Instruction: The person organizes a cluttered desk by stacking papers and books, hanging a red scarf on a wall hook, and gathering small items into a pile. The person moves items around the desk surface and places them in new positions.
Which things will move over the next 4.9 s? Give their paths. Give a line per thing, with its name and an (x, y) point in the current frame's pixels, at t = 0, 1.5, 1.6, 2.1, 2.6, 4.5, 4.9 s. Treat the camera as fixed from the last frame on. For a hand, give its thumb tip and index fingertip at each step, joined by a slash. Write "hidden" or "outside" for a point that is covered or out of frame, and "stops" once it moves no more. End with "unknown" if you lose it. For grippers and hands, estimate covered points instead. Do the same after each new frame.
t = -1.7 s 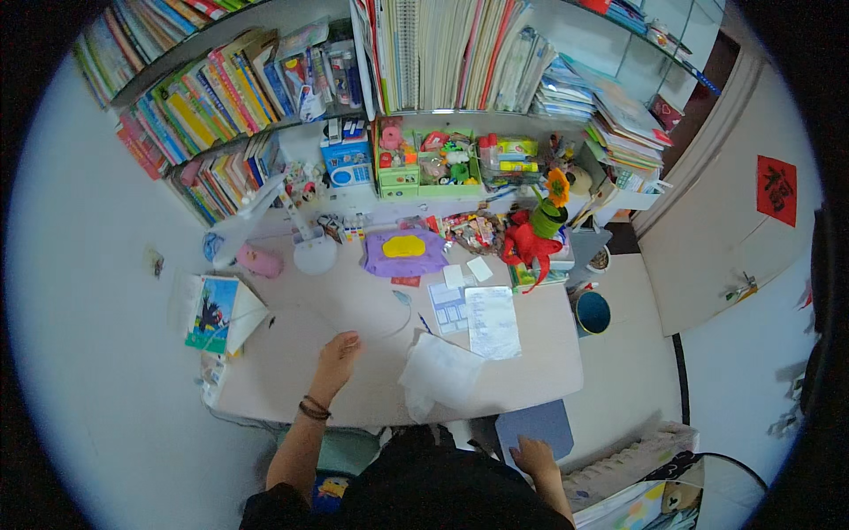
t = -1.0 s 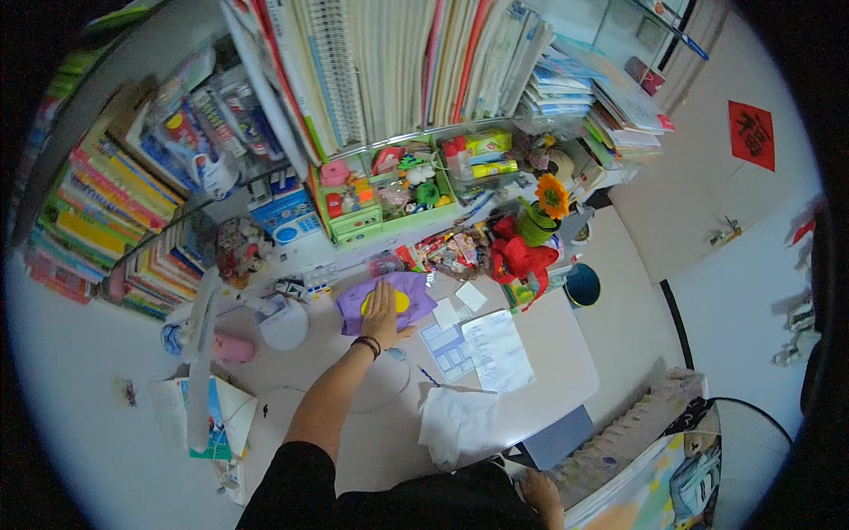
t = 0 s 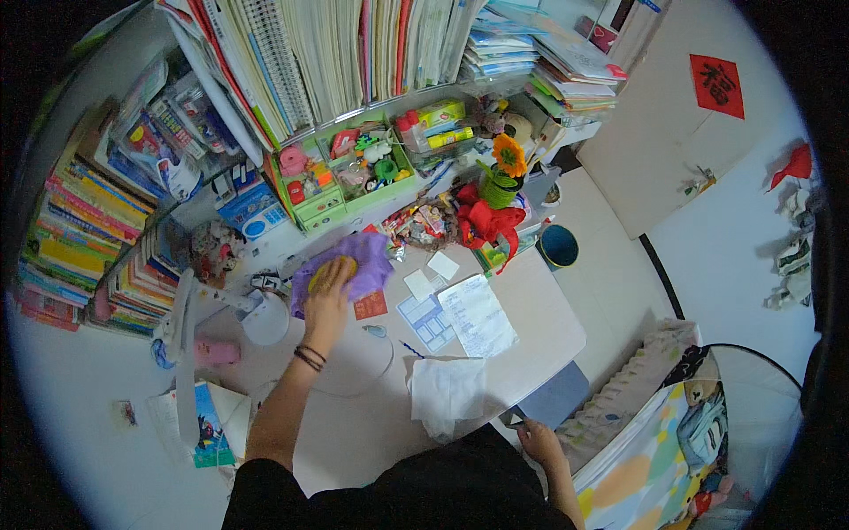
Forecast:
purple wet wipes pack with yellow lid: (340, 274) (547, 327) stops
flat white tissue: (448, 388) (450, 389) (451, 387) (406, 376) (364, 421) (409, 439) (415, 430)
crumpled white tissue: (439, 428) (439, 428) (439, 428) (439, 428) (441, 426) (404, 403) (404, 403)
blue pencil: (413, 350) (413, 350) (413, 350) (413, 350) (413, 350) (494, 310) (505, 318)
left hand: (347, 288)/(346, 261) (432, 407)/(398, 400) (434, 402)/(405, 399) (385, 385)/(381, 382) (352, 445)/(349, 420) (386, 425)/(375, 425) (367, 413)/(348, 412)
right hand: (520, 430)/(525, 425) (560, 343)/(566, 330) (555, 348)/(558, 340) (515, 365)/(514, 361) (451, 415)/(433, 412) (484, 339)/(508, 316) (504, 335)/(508, 337)

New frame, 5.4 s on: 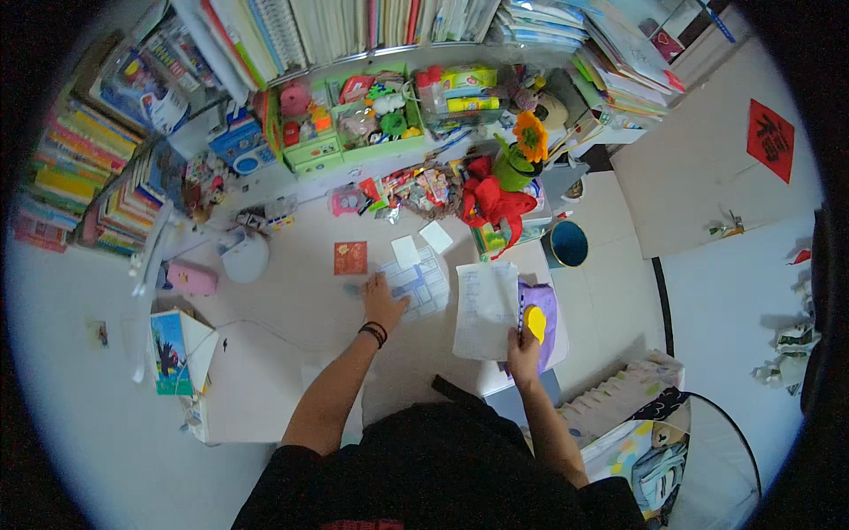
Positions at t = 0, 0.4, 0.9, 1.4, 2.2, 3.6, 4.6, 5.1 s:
blue pencil: (520, 315) (525, 329) (532, 332) (539, 343) (457, 316) (441, 306) stops
white handwritten sheet: (486, 311) (493, 321) (499, 327) (508, 340) (410, 320) (394, 318) stops
blue grid-patterned sheet: (415, 288) (418, 288) (416, 299) (429, 315) (406, 339) (395, 335) stops
red scarf: (494, 203) (494, 203) (494, 203) (494, 203) (494, 203) (428, 337) (467, 467) (528, 509)
left hand: (408, 299)/(383, 276) (402, 299)/(381, 272) (404, 312)/(383, 270) (402, 307)/(396, 284) (384, 327)/(387, 325) (415, 338)/(393, 309) (347, 493)/(341, 482) (234, 402)/(281, 401)
right hand: (512, 330)/(512, 329) (516, 344)/(517, 346) (522, 349)/(522, 356) (527, 362)/(527, 366) (451, 333)/(447, 337) (453, 403)/(435, 374) (547, 420)/(575, 390) (537, 495)/(537, 491)

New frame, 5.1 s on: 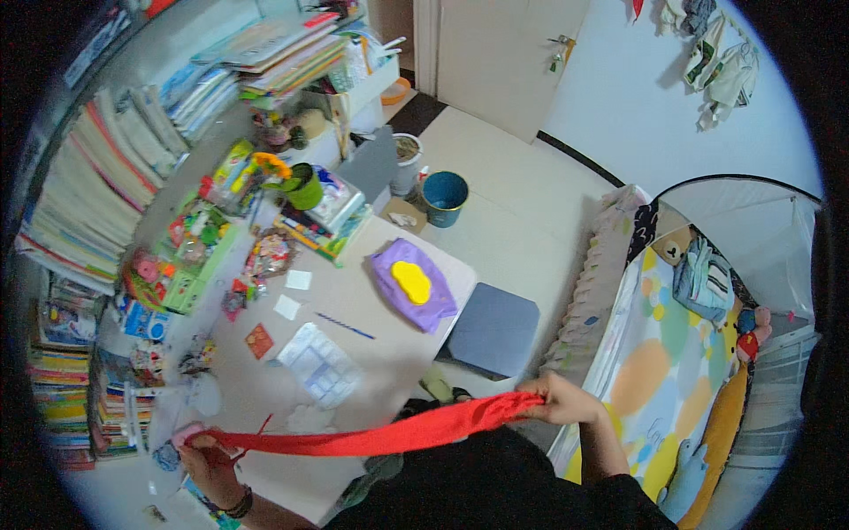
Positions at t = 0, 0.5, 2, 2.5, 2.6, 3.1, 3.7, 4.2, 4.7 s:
red scarf: (398, 435) (490, 485) (564, 427) (682, 362) (688, 351) (697, 269) (651, 73) outside hidden
left hand: (174, 449)/(204, 440) outside (523, 447)/(522, 442) (639, 358)/(628, 375) (644, 347)/(632, 363) (663, 249)/(657, 262) (633, 50)/(639, 55) outside unknown
right hand: (513, 414)/(513, 409) (587, 413)/(579, 406) (588, 425)/(585, 414) (705, 362)/(702, 365) (710, 357)/(708, 360) (730, 281)/(724, 280) (698, 96)/(694, 76) (694, 20)/(692, 9) unknown

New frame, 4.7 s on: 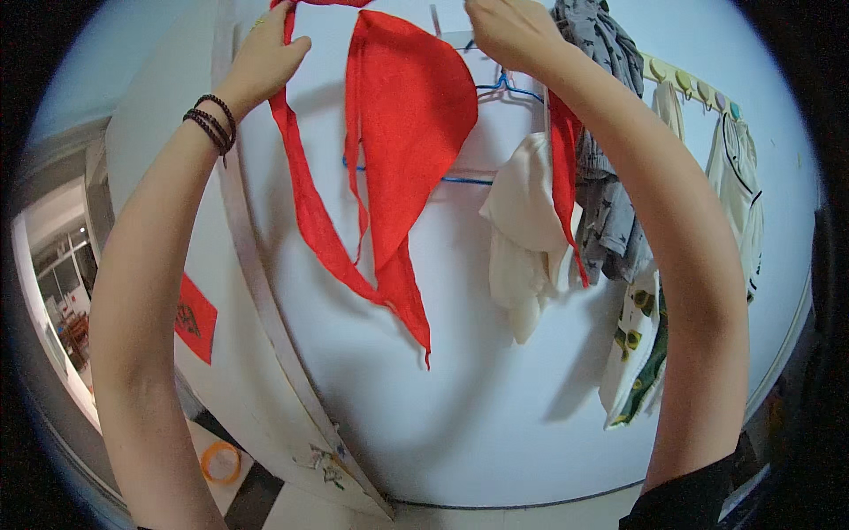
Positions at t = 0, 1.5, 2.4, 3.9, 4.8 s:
right hand: (483, 14)/outside outside unknown

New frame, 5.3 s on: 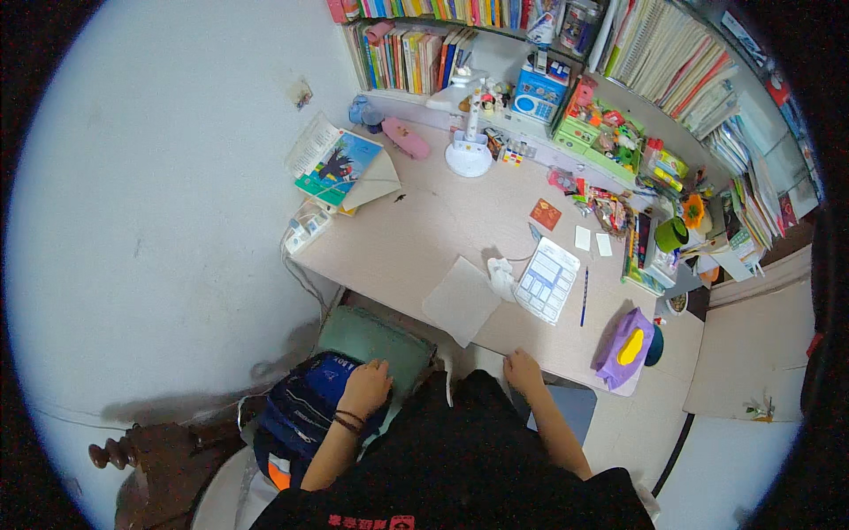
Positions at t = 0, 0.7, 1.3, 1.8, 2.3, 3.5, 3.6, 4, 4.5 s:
flat white tissue: (462, 301) (478, 290) (484, 287) (480, 264) stops
crumpled white tissue: (501, 278) (516, 269) (520, 272) (541, 214) (498, 227) (445, 155) stops
blue and green illustrated textbook: (338, 167) (338, 167) (338, 167) (338, 167) (341, 170) (413, 192) (425, 206) (437, 251) (432, 263)
plain cream notebook: (373, 182) (373, 182) (373, 182) (373, 182) (373, 182) (373, 182) (373, 182) (371, 181) (357, 128)
left hand: (391, 380)/(384, 370) (454, 313)/(432, 286) (450, 304)/(443, 303) (448, 295)/(437, 290) (322, 183)/(309, 180) (335, 178)/(334, 176) (324, 179)/(323, 177) (348, 185)/(340, 170) (326, 147)/(323, 149)
right hand: (504, 361)/(510, 361) (505, 299)/(513, 286) (528, 297)/(531, 284) (542, 250)/(545, 233) (486, 273)/(489, 270) (425, 188)/(427, 192) (436, 203)/(437, 206) (449, 251)/(448, 250) (447, 263)/(445, 265)

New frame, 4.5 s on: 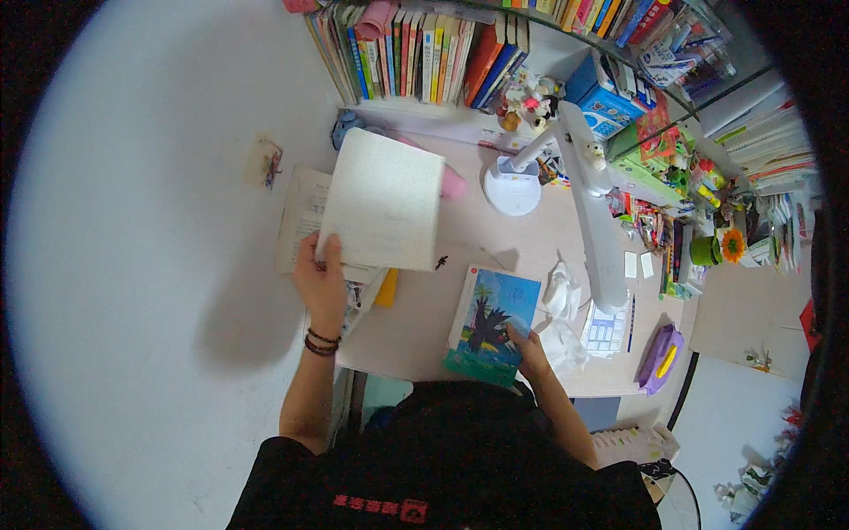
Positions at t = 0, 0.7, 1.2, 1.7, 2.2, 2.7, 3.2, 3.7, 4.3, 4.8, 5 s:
blue and green illustrated textbook: (492, 326) (503, 301) (522, 307) (521, 309) (521, 311) (517, 310) (516, 312) (512, 309) (390, 217) (381, 235) (388, 263)
plain cream notebook: (382, 201) (484, 312) (504, 317) (505, 319) (504, 320) (502, 320) (502, 324) (498, 320) (379, 230) (370, 257) (383, 266)
white book with green edge and ink painting: (305, 220) (305, 220) (355, 230) (361, 228) (355, 201) (356, 234) (368, 250) (363, 241) (308, 178) (329, 203) (358, 240)
white illustrated book: (361, 289) (361, 289) (361, 289) (361, 289) (361, 289) (361, 289) (375, 256) (372, 241) (373, 119) (369, 117) (367, 206)
left hand: (342, 240)/(333, 235) (421, 319)/(406, 301) (323, 277)/(315, 262) (364, 254)/(325, 238) (322, 227)/(312, 220) (324, 246)/(313, 241) (338, 261)/(326, 262) (329, 249)/(322, 253) (272, 214)/(287, 217) (297, 234)/(303, 241) (322, 252)/(320, 260)
right hand: (511, 328)/(505, 325) (516, 313)/(512, 306) (535, 319)/(532, 310) (535, 320)/(530, 313) (534, 322)/(530, 314) (531, 320)/(526, 314) (529, 323)/(524, 317) (526, 319)/(522, 314) (394, 215)/(392, 213) (373, 243)/(372, 245) (379, 259)/(386, 264)

